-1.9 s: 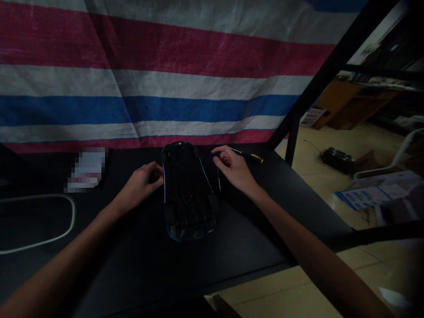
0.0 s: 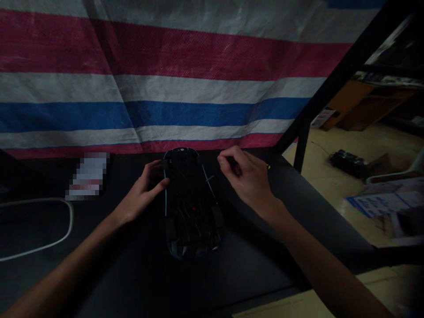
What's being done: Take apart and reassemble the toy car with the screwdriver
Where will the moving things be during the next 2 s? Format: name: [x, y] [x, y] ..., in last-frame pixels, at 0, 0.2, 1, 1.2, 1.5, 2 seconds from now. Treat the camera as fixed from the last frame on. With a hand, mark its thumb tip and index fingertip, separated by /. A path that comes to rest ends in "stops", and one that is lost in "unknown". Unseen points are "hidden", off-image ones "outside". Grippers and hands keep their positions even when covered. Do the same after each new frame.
black-handled screwdriver: [227, 165] [221, 157] [214, 157] [214, 154] [216, 155] [216, 157]
right hand: [220, 160]/[220, 163] [217, 159]/[213, 160] [206, 162]/[203, 160] [206, 159]/[206, 159] [206, 160]/[205, 158] [209, 163]/[206, 161]

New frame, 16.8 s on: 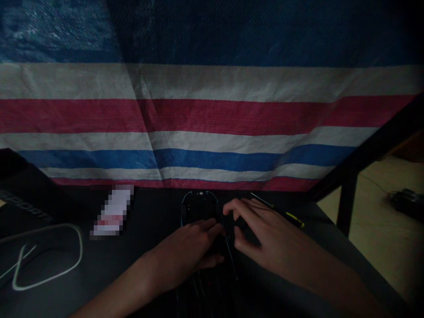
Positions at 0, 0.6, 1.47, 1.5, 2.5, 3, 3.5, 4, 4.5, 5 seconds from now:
black-handled screwdriver: [237, 224] [240, 226] [239, 225] [242, 225] [245, 224] [244, 230] [241, 229] [232, 219] [247, 231] [245, 222]
right hand: [234, 228]/[224, 217] [236, 227]/[232, 225] [233, 227]/[228, 225] [234, 227]/[227, 225] [235, 227]/[228, 228] [239, 231]/[226, 227] [249, 232]/[236, 241] [228, 219]/[225, 223] [247, 231]/[237, 239] [237, 232]/[245, 241]

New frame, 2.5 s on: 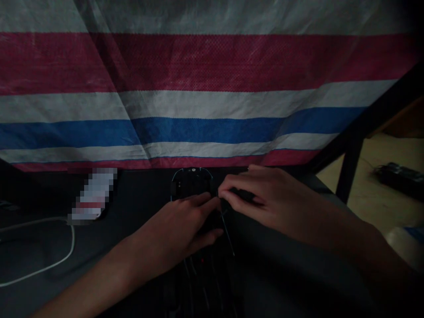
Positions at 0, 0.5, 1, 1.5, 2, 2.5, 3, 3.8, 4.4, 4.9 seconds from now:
black-handled screwdriver: [239, 194] [239, 200] [234, 199] [224, 189] [242, 200] [239, 190] [240, 191] [241, 193] [231, 191] [248, 200]
left hand: [225, 233]/[228, 215] [221, 232]/[221, 220] [216, 234]/[218, 218] [217, 233]/[221, 215] [220, 233]/[221, 217] [219, 231]/[221, 216] [221, 231]/[221, 217] [220, 234]/[222, 212] [219, 234]/[220, 221] [222, 232]/[223, 215]
right hand: [228, 199]/[220, 200] [233, 202]/[217, 199] [244, 203]/[229, 212] [219, 189]/[216, 195] [242, 201]/[230, 209] [230, 203]/[240, 211] [232, 158]/[230, 174] [227, 207]/[218, 191] [222, 197]/[217, 196] [238, 161]/[217, 176]

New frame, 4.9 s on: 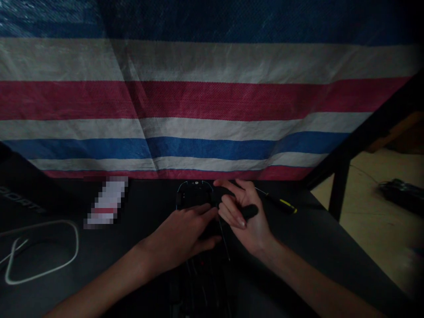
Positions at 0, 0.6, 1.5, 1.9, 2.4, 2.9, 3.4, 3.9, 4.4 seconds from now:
black-handled screwdriver: [242, 213] [244, 234] [238, 236] [245, 233] [253, 233] [254, 223] [250, 226] [249, 226] [253, 223]
left hand: [221, 240]/[223, 225] [222, 240]/[223, 231] [220, 238]/[218, 236] [219, 239]/[221, 232] [218, 242]/[220, 231] [217, 241]/[219, 232] [217, 228]/[216, 230] [226, 228]/[224, 227] [229, 226]/[227, 229]
right hand: [235, 180]/[218, 191] [231, 211]/[225, 211] [223, 228]/[219, 228] [235, 216]/[233, 223] [250, 210]/[249, 225] [261, 203]/[254, 214] [257, 202]/[247, 215] [258, 202]/[247, 215] [262, 200]/[251, 212]

